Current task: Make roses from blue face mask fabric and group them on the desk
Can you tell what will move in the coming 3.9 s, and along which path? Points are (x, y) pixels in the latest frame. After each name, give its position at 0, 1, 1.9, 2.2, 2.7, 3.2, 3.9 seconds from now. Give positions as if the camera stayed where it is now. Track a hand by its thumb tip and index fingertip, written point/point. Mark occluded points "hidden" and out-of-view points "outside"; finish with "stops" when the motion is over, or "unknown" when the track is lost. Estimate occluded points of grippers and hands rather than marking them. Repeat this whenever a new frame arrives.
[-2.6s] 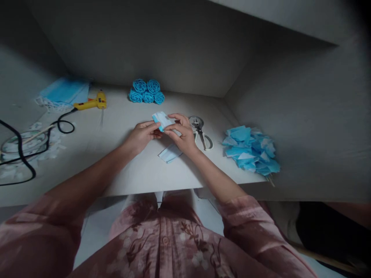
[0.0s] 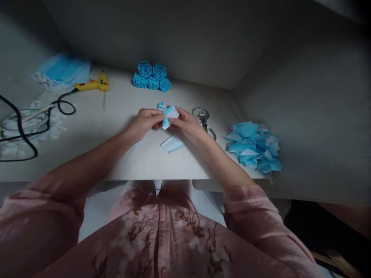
blue and white mask fabric piece: (169, 117) (168, 122) (169, 123) (169, 124) (166, 123) stops
right hand: (167, 119)/(166, 110) (171, 112)/(170, 112) (167, 117)/(169, 103) (170, 117)/(169, 105) (174, 116)/(167, 116) (173, 119)/(164, 119) (168, 117)/(172, 122)

